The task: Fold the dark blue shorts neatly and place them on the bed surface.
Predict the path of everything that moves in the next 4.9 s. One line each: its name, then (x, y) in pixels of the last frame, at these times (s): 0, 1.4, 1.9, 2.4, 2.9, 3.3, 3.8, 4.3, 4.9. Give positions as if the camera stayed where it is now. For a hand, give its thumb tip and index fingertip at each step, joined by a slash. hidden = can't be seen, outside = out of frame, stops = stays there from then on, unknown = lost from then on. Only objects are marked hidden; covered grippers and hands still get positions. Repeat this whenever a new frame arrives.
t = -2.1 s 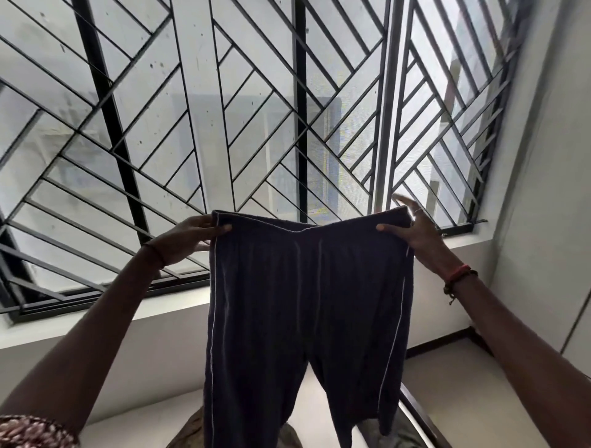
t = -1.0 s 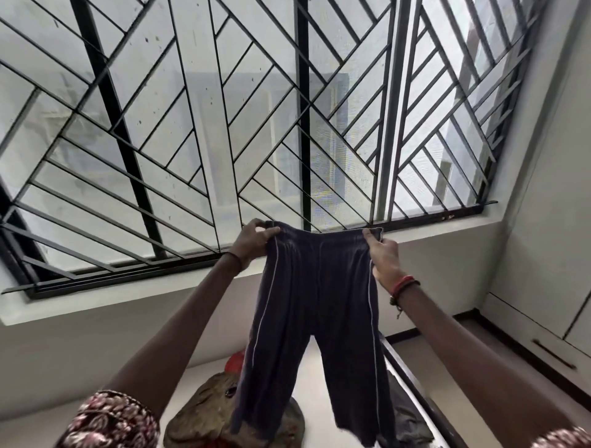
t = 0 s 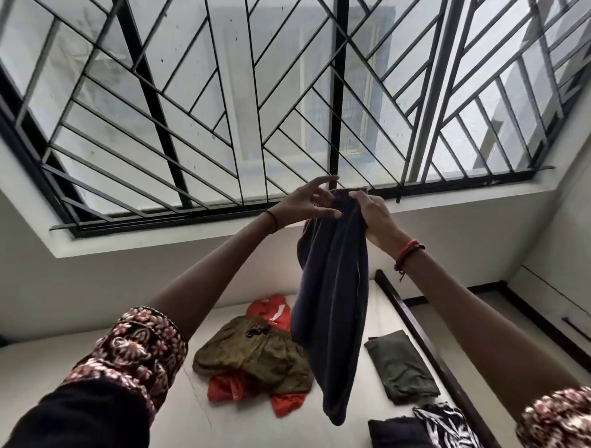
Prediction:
dark blue shorts: (332, 296) (334, 290) (334, 333) (315, 395) (311, 401) (332, 309) outside outside outside
left hand: (340, 216)/(338, 183) (324, 228)/(325, 226) (306, 263)/(306, 245) (286, 322)/(290, 313) (293, 301)/(287, 293) (297, 272)/(307, 259) outside outside outside
right hand: (350, 195)/(337, 201) (366, 239)/(359, 221) (363, 265)/(355, 243) (359, 332)/(357, 322) (354, 326)/(355, 318) (367, 285)/(354, 269) outside outside outside

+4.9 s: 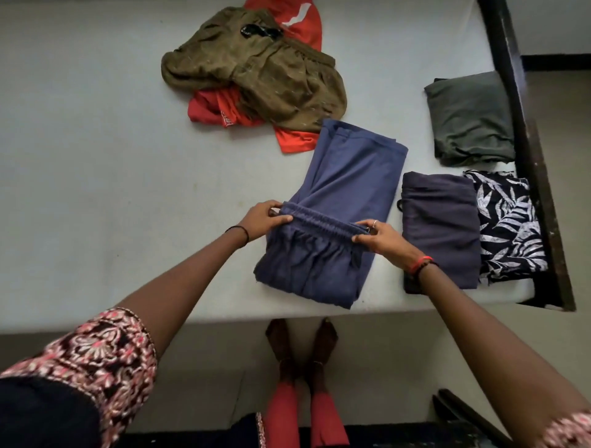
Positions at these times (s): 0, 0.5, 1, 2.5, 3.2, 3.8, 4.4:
dark blue shorts: (331, 217) (337, 215) (334, 216) (325, 229) (324, 227) (338, 232) (355, 224)
left hand: (292, 217)/(286, 209) (269, 278)/(293, 253) (270, 275)/(286, 247) (279, 180)/(275, 178) (317, 241)/(308, 238) (323, 220)/(310, 213) (342, 243)/(321, 236)
right hand: (353, 240)/(350, 230) (326, 304)/(328, 268) (339, 298)/(336, 277) (390, 200)/(382, 192) (338, 212)/(351, 182) (360, 230)/(374, 230) (376, 248)/(397, 239)

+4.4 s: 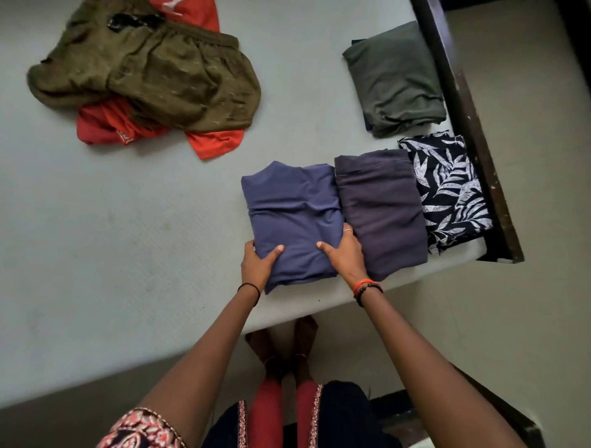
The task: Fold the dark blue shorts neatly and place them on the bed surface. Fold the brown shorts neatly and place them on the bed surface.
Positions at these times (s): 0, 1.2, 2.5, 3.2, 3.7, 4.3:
dark blue shorts: (294, 222) (294, 238) (294, 238) (294, 238) hidden hidden
brown shorts: (148, 69) (148, 69) (129, 54) outside hidden hidden
left hand: (281, 247)/(261, 242) (175, 173)/(188, 176) (148, 69)/(140, 67) unknown
right hand: (318, 243)/(341, 227) (265, 179)/(257, 164) outside/(158, 37) unknown

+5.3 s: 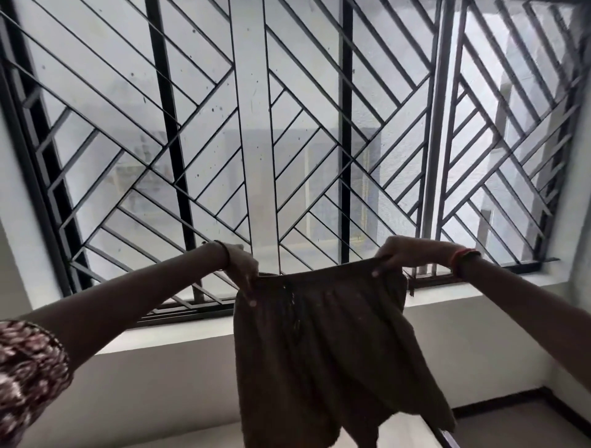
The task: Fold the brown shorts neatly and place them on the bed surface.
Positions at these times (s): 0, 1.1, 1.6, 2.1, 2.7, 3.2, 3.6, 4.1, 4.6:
brown shorts: (332, 356) (321, 330) (310, 345) (323, 339) (319, 346) (313, 354) (321, 368) (318, 368) (328, 389)
left hand: (258, 304)/(245, 293) (251, 257)/(247, 250) (254, 257)/(253, 254) (261, 264)/(257, 257) (262, 259)/(254, 248) (256, 251)/(249, 256) (284, 278)/(276, 286) (316, 284)/(320, 275) (306, 307)/(304, 290)
right hand: (372, 275)/(381, 276) (370, 253)/(370, 246) (368, 261)/(368, 252) (379, 251)/(376, 239) (369, 256)/(377, 236) (371, 254)/(367, 254) (336, 280)/(341, 287) (304, 257)/(305, 277) (318, 292)/(307, 294)

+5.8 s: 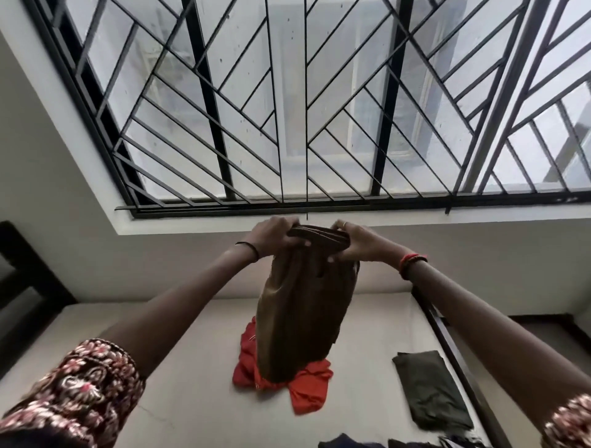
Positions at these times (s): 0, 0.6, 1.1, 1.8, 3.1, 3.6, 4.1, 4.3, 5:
brown shorts: (303, 305) (270, 390) outside outside outside outside outside outside outside
left hand: (308, 243)/(296, 234) (253, 344)/(243, 331) (238, 405)/(245, 399) outside outside outside outside outside outside
right hand: (333, 260)/(329, 239) (301, 354)/(298, 341) (283, 418)/(288, 413) outside outside outside outside outside outside

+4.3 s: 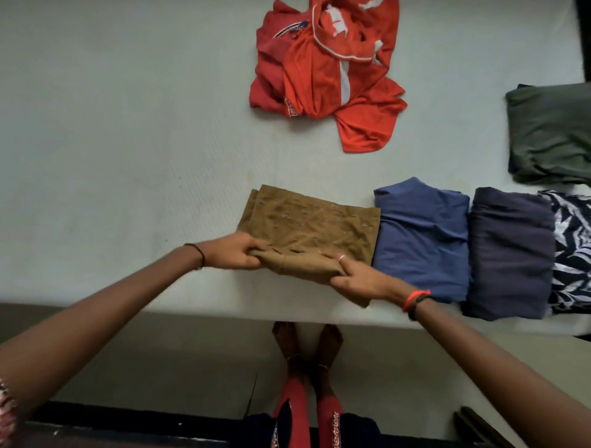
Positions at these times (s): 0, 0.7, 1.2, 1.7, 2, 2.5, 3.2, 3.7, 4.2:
brown shorts: (311, 240) (314, 222) (304, 222) (305, 228) (307, 232) (303, 245) (391, 220) (549, 246) (545, 244)
left hand: (260, 262)/(273, 263) (246, 190)/(244, 191) (258, 207)/(246, 211) (285, 239)/(286, 241) (297, 223)/(289, 228) (284, 227)/(286, 228) (361, 165)/(357, 164) (516, 188)/(498, 173) (522, 200)/(501, 195)
right hand: (329, 279)/(322, 249) (344, 195)/(353, 185) (321, 224)/(342, 216) (319, 234)/(344, 238) (327, 245)/(325, 244) (316, 270)/(310, 258) (403, 273)/(404, 250) (539, 302)/(527, 283) (544, 291)/(536, 280)

